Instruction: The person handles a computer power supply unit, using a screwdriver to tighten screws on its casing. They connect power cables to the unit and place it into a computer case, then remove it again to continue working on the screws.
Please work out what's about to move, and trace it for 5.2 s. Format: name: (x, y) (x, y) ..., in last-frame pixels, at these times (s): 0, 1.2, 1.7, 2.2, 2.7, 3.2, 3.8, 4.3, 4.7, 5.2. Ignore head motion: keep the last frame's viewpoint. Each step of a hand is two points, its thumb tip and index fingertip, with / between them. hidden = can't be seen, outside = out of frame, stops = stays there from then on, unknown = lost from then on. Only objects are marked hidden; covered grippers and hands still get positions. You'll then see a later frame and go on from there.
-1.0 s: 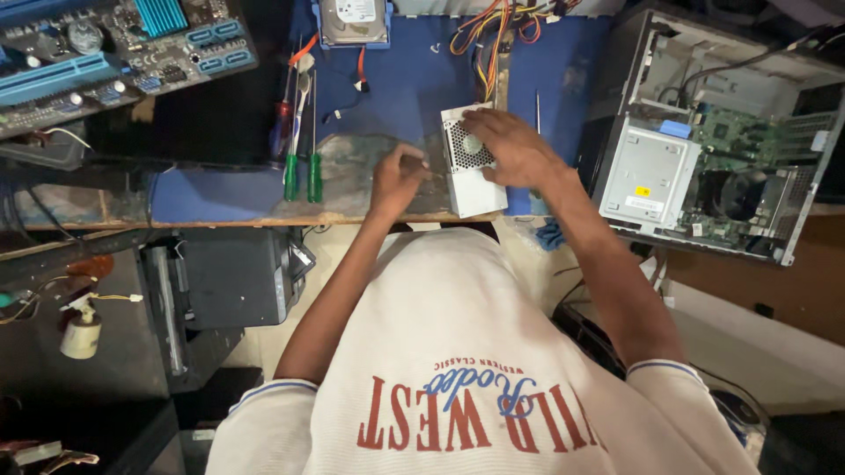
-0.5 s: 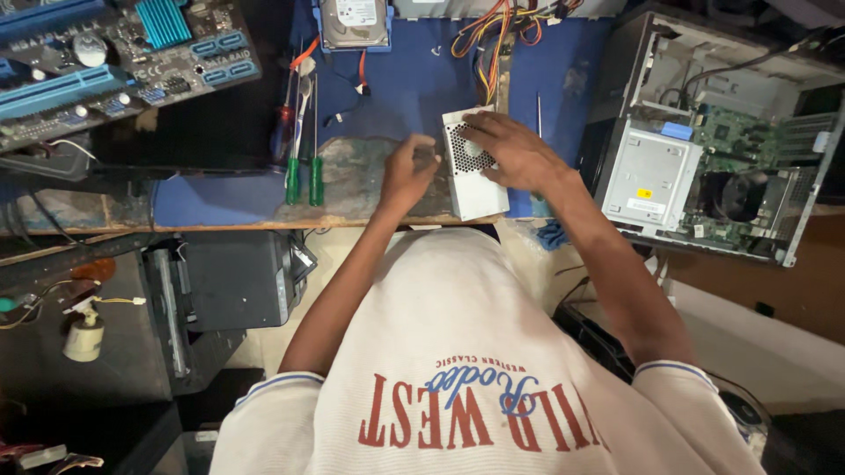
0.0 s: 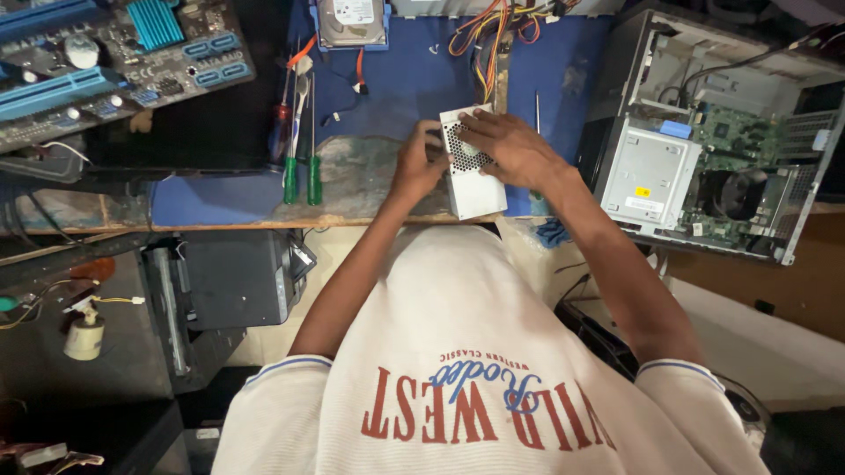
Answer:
green-handled screwdriver: (537, 121) (537, 121) (537, 121) (537, 121) (557, 133) (647, 166) (621, 184) (631, 165) (662, 128) (613, 189)
left hand: (456, 154)/(441, 121) (457, 148)/(438, 108) (455, 150)/(436, 109) (441, 161)/(426, 128) (411, 118)/(410, 109) outside unknown
right hand: (485, 176)/(458, 131) (489, 149)/(491, 134) (486, 148)/(489, 132) (515, 142)/(520, 136) (541, 156)/(546, 156) (596, 188)/(601, 186) (571, 210)/(578, 200) (579, 205)/(592, 192) (606, 173)/(619, 145) (588, 217)/(607, 192)

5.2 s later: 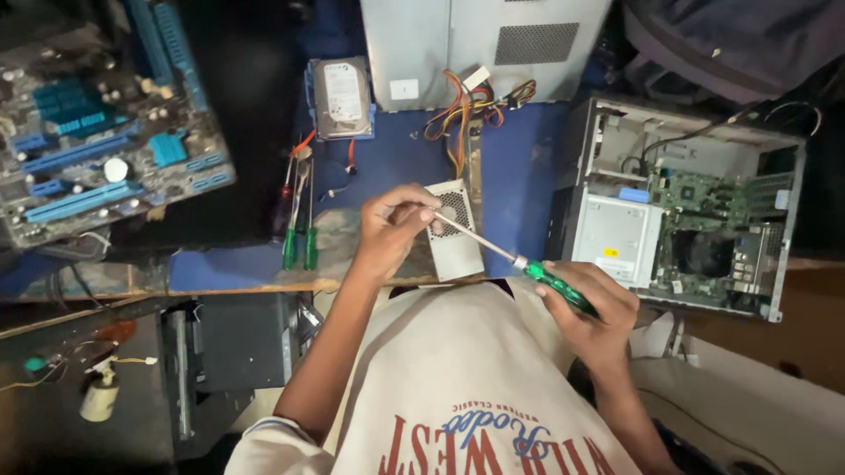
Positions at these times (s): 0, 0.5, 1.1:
green-handled screwdriver: (526, 265) (482, 294) (498, 236)
left hand: (431, 211)/(435, 205) (413, 233)/(417, 230) (426, 236)/(427, 225)
right hand: (540, 284)/(552, 262) (517, 302)/(523, 279) (536, 220)/(567, 204)

